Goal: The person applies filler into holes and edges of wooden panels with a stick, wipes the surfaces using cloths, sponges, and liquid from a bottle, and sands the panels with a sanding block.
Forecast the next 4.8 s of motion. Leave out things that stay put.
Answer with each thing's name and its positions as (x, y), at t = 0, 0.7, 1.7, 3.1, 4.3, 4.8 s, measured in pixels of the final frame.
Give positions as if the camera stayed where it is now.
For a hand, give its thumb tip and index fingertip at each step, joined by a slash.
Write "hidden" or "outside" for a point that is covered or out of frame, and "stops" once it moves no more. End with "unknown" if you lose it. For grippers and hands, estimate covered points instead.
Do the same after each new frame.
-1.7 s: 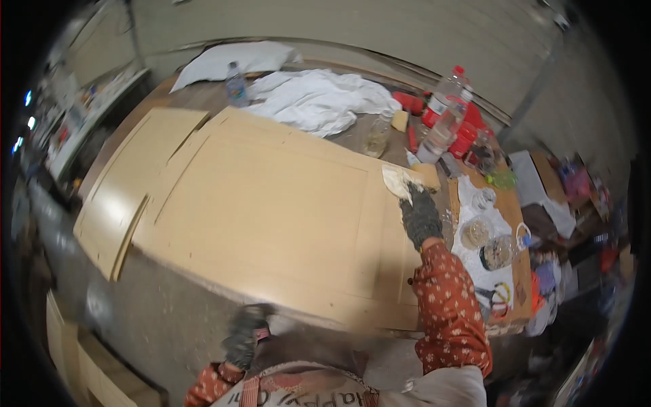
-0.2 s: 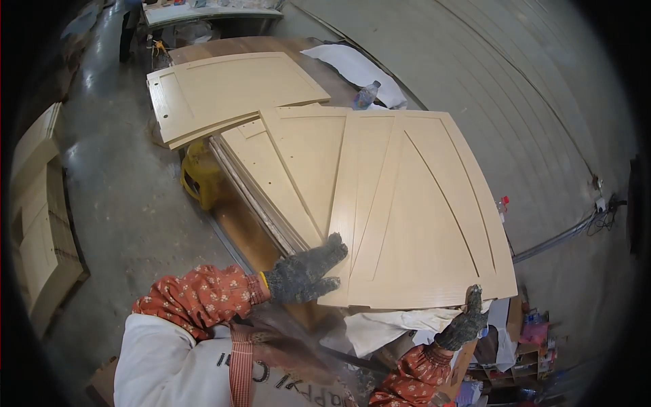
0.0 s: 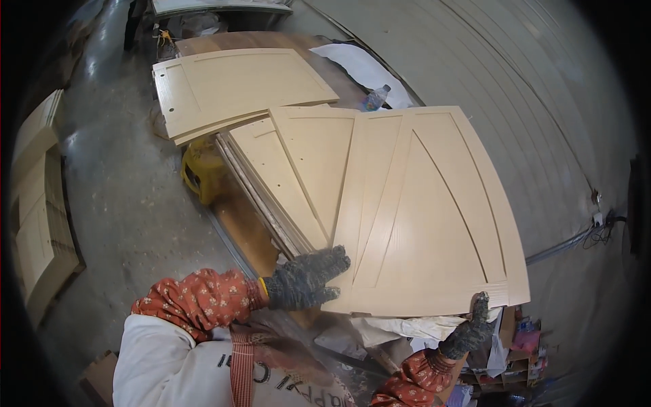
cream wooden door panel: (427, 214) (291, 143) (375, 70) (282, 110) stops
cream wooden door panel: (317, 158) (317, 158) (317, 158) (317, 158) (414, 261) (416, 271)
stained off-white wiping cloth: (407, 330) (259, 221) (427, 221) (319, 223) (396, 398) (390, 340)
left hand: (333, 292)/(344, 259) (218, 210)/(240, 186) (263, 3)/outside (140, 84)/(144, 84) (376, 300)/(399, 286) (373, 300)/(395, 293)
right hand: (476, 305)/(486, 297) (252, 232)/(268, 191) (361, 165)/(365, 159) (319, 228)/(346, 215) (392, 397)/(406, 400) (406, 338)/(408, 326)

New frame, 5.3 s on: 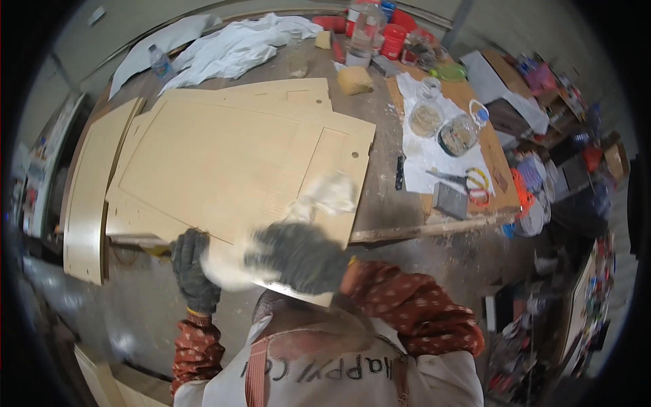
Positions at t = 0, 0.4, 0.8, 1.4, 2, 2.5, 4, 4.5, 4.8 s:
cream wooden door panel: (234, 178) (251, 178) (246, 174) (245, 175) (247, 178) (250, 177) (237, 178) (232, 179) (233, 181)
stained off-white wiping cloth: (295, 219) (371, 81) (378, 99) stops
gray sanding block: (451, 199) (445, 196) (441, 193) (370, 153) (372, 148) (377, 148) (370, 141) (326, 133) (309, 177)
left hand: (213, 262)/(204, 240) (294, 294)/(287, 278) (285, 276)/(285, 267) (288, 274)/(286, 267) (284, 272)/(286, 265) (291, 271)/(287, 264) (294, 266)/(287, 251) (298, 268)/(291, 253) (322, 280)/(309, 257)
right hand: (278, 258)/(263, 236) (373, 104)/(376, 78) (441, 211)/(442, 182) (368, 171)/(358, 154) (374, 166)/(359, 147) (377, 170)/(361, 150) (365, 170)/(349, 152) (330, 150)/(316, 134) (320, 190)/(299, 176)

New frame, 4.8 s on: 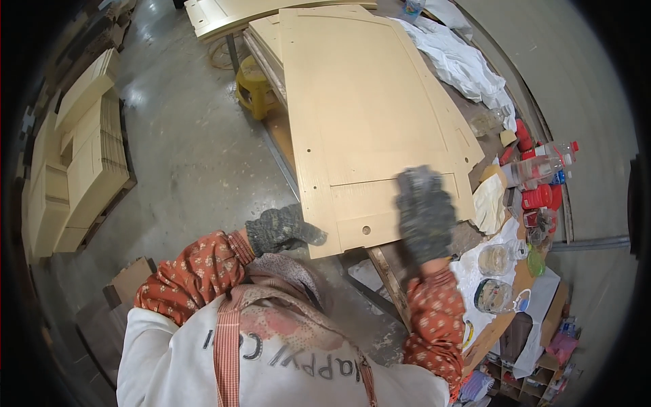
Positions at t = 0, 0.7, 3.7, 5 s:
cream wooden door panel: (361, 117) (364, 112) (483, 97) (347, 126)
gray sanding block: (415, 181) (362, 161) hidden (456, 275)
left hand: (319, 242)/(330, 220) (321, 262)/(336, 252) (326, 207)/(377, 110) (267, 202)/(290, 187)
right hand: (400, 198)/(404, 173) (340, 189)/(347, 158) (406, 199)/(422, 152) (317, 255)/(325, 246)

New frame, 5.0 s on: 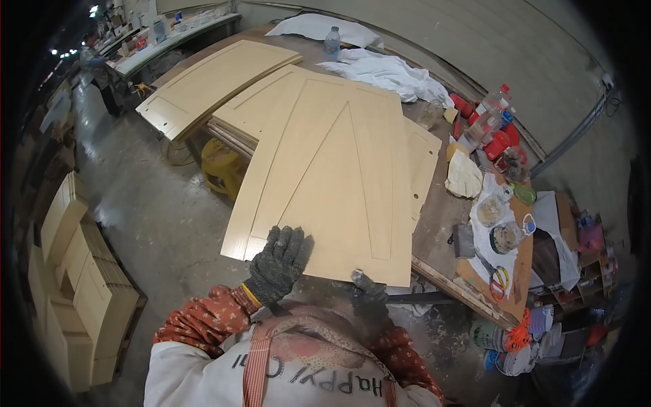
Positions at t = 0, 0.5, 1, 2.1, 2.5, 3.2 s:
cream wooden door panel: (331, 173) (411, 121) (308, 159) (337, 157) (339, 154) (347, 153)
gray sanding block: (463, 240) (463, 240) (463, 240) (463, 240) (460, 237) (403, 264)
left hand: (296, 257)/(312, 236) (355, 237)/(361, 194) (263, 205)/(271, 193) (330, 198)/(333, 200) (344, 216)/(345, 217) (380, 231)/(380, 241)
right hand: (352, 282)/(354, 272) (446, 194)/(442, 170) (360, 260)/(351, 227) (446, 261)/(453, 251) (447, 251)/(461, 238) (382, 281)/(418, 264)

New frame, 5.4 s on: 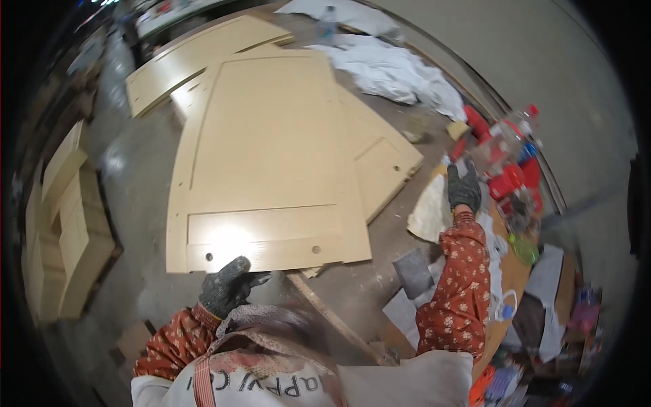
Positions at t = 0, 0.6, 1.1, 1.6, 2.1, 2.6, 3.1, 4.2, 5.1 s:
cream wooden door panel: (270, 153) (264, 148) (262, 140) (262, 140) (262, 140) (262, 140) (263, 157) (266, 167) (291, 159)
stained off-white wiping cloth: (429, 211) (383, 162) (363, 191) (395, 234) (415, 188) (417, 183) stops
large yellow sponge: (442, 173) (444, 145) (373, 242) (427, 326) (395, 316) (413, 247) (347, 253) (386, 286) (421, 227)
left hand: (242, 258)/(253, 252) (270, 266)/(284, 264) (317, 266)/(328, 221) (388, 283)/(389, 264) (412, 175)/(412, 168) (170, 185)/(168, 168) (195, 204)/(206, 204) (213, 237)/(217, 239) (251, 226)/(259, 202)
right hand: (443, 171)/(462, 168) (455, 172)/(456, 145) (331, 266)/(427, 242) (404, 324)/(439, 330) (380, 329)/(430, 325) (396, 251)/(426, 255) (330, 269)/(359, 259) (361, 284)/(399, 279) (399, 262)/(426, 238)

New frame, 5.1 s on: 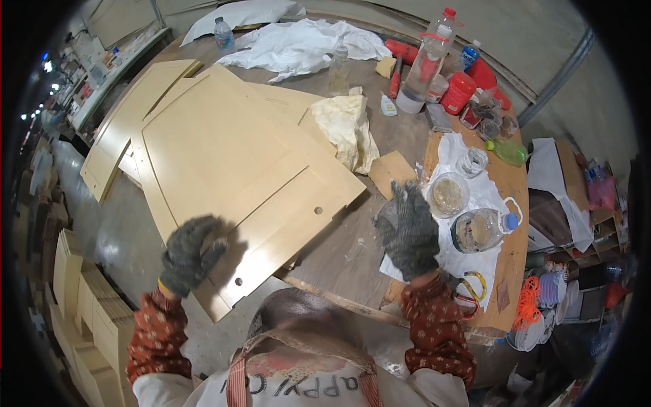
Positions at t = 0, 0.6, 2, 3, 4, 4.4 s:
stained off-white wiping cloth: (347, 129) (347, 129) (316, 169) (371, 167) (358, 184) (334, 192)
small clear bottle with white cap: (339, 73) (339, 73) (211, 226) (263, 248) (288, 217) (162, 261)
left hand: (223, 245)/(220, 220) (340, 72)/(312, 51) (224, 249)/(214, 206) (279, 262)/(267, 242) (281, 229)/(274, 212) (183, 264)/(152, 230)
right hand: (380, 218)/(395, 184) (413, 279)/(427, 265) (338, 165)/(312, 157) (372, 180)/(379, 158) (353, 205)/(361, 188) (301, 226)/(301, 218)

